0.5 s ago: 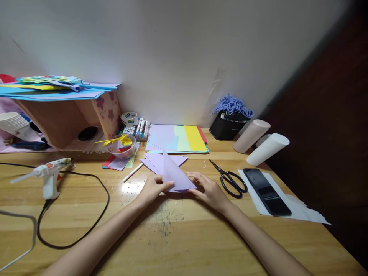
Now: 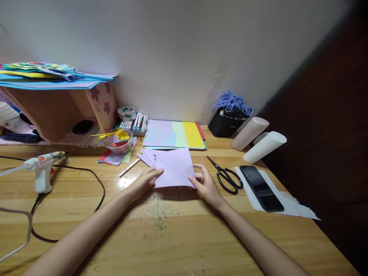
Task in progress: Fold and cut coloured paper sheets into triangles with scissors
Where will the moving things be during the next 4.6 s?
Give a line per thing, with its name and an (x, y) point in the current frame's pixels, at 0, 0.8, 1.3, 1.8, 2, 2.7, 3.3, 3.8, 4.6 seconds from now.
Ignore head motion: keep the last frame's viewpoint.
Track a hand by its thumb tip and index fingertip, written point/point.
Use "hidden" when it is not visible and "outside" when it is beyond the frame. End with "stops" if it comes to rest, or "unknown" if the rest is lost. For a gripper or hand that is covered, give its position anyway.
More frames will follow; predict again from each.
purple paper triangles: (174, 169) (170, 180) (174, 176) (167, 183) (171, 167) (197, 158) (192, 168) (180, 179) (191, 149)
left hand: (164, 171)/(169, 169) (164, 172)/(167, 168) (162, 171)/(166, 169) (159, 166)/(165, 165) (156, 160)/(165, 162) (159, 165)/(167, 158) (168, 161)/(164, 156) (175, 168)/(175, 168) (188, 153)/(193, 150)
right hand: (190, 177)/(191, 166) (191, 194)/(181, 186) (198, 184)/(184, 181) (178, 197)/(176, 168) (190, 183)/(179, 169) (199, 168)/(198, 161) (193, 175)/(193, 173) (181, 185)/(180, 183) (110, 267)/outside

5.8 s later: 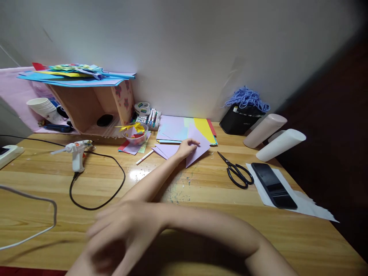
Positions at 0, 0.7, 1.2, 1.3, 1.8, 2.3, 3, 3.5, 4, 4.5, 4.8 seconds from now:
purple paper triangles: (198, 146) (182, 161) (199, 159) (198, 160) (198, 160) (198, 161) (198, 160) (190, 171) (196, 169) (189, 178) (188, 174)
single purple paper triangle: hidden hidden (178, 153) (178, 153) (178, 153) (178, 153) (176, 153) (178, 154) (185, 158) (185, 161) (187, 163)
left hand: (195, 147)/(199, 144) (175, 159)/(175, 146) unknown
right hand: outside/(112, 253) (190, 161)/(187, 161) (207, 159)/(204, 159) (207, 159)/(203, 159) (207, 160)/(203, 160) (206, 161)/(203, 160) (207, 161)/(204, 160) (200, 168)/(199, 172) (204, 162)/(201, 164) (197, 167)/(195, 170) (200, 168)/(195, 165)

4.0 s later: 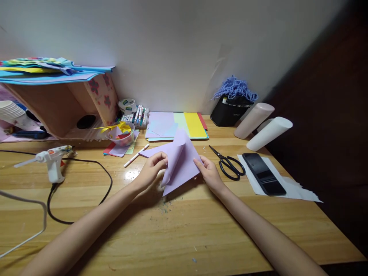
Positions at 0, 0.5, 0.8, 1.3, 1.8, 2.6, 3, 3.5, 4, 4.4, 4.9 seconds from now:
purple paper triangles: (186, 167) (180, 177) (178, 174) (183, 159) (186, 164) (182, 164) (182, 165) (174, 157) (174, 159) (177, 159) (194, 150)
left hand: (168, 160)/(167, 164) (174, 170)/(166, 149) (177, 170)/(175, 154) (173, 171)/(175, 157) (174, 174)/(177, 164) (171, 175)/(175, 168) (171, 175)/(174, 167) (174, 166)/(169, 156) (176, 177)/(169, 155) (180, 180)/(173, 157) (153, 160)/(155, 148)
right hand: (194, 160)/(191, 161) (188, 165)/(186, 168) (191, 166)/(185, 163) (186, 173)/(189, 157) (185, 173)/(187, 161) (193, 168)/(197, 142) (196, 164)/(194, 143) (187, 168)/(187, 160) (189, 168)/(188, 163) (182, 171)/(181, 163) (194, 158)/(194, 157)

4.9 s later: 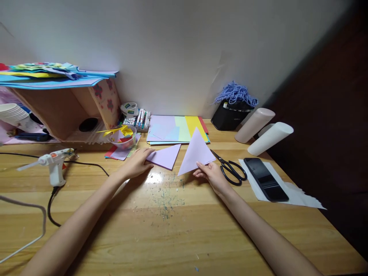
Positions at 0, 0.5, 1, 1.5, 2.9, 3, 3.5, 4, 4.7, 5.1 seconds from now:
purple paper triangles: (196, 154) (187, 163) (188, 161) (181, 165) (190, 160) (188, 164) (187, 164) (192, 171) stops
purple paper triangles: (166, 156) (167, 152) (185, 170) (181, 165) hidden hidden hidden hidden hidden hidden
left hand: (154, 164)/(157, 151) (155, 155)/(154, 157) (176, 180)/(181, 177) (178, 175)/(177, 164) (167, 161)/(167, 164) (167, 162)/(167, 164) (170, 164)/(168, 161) (176, 178)/(178, 174) (175, 178)/(176, 176) (175, 179)/(175, 177)
right hand: (196, 163)/(195, 161) (190, 170)/(188, 169) (185, 174)/(183, 174) (184, 175)/(186, 176) (194, 169)/(196, 159) (198, 165)/(201, 155) (201, 164)/(205, 158) (197, 170)/(197, 161) (190, 176)/(199, 154) (205, 169)/(205, 148)

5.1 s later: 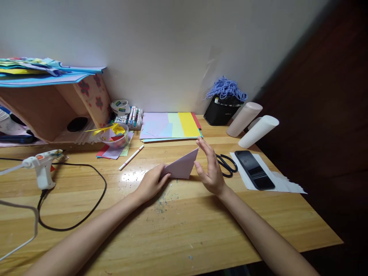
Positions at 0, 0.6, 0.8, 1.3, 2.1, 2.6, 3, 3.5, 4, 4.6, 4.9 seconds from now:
purple paper triangles: (183, 166) (180, 165) (176, 164) (183, 153) (213, 131) (215, 129) stops
stack of coloured paper sheets: (171, 126) (171, 126) (171, 126) (171, 126) (171, 126) (171, 126) (171, 126) (171, 119) stops
left hand: (169, 175)/(169, 173) (166, 174)/(168, 172) (164, 171)/(165, 169) (164, 167)/(166, 164) (155, 160)/(160, 159) (168, 140)/(171, 139) (171, 137)/(169, 132) (164, 125)/(170, 121) (168, 131)/(170, 129) (163, 120)/(171, 108) (166, 124)/(171, 124)
right hand: (196, 164)/(195, 143) (180, 172)/(184, 149) (179, 171)/(176, 164) (193, 153)/(192, 156) (222, 128)/(217, 129) (196, 135)/(193, 132) (187, 136)/(186, 133) (182, 136)/(181, 137) (183, 130)/(179, 131) stops

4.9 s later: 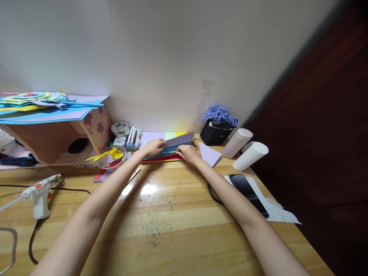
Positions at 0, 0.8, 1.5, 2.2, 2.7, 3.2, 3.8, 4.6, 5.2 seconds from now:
light blue paper sheet: (171, 151) (171, 151) (171, 151) (169, 152) (169, 147) (196, 178) (177, 209) (177, 209) (179, 206)
stack of coloured paper sheets: (168, 140) (168, 140) (167, 141) (167, 141) (166, 138) (167, 139) (168, 141) (166, 147) (166, 149)
right hand: (177, 152)/(178, 153) (178, 154)/(176, 156) (176, 153)/(177, 155) (173, 153)/(173, 151) (178, 142)/(176, 143) (220, 140)/(214, 142) (177, 168)/(172, 164) (178, 164)/(173, 163) (202, 184)/(206, 183)

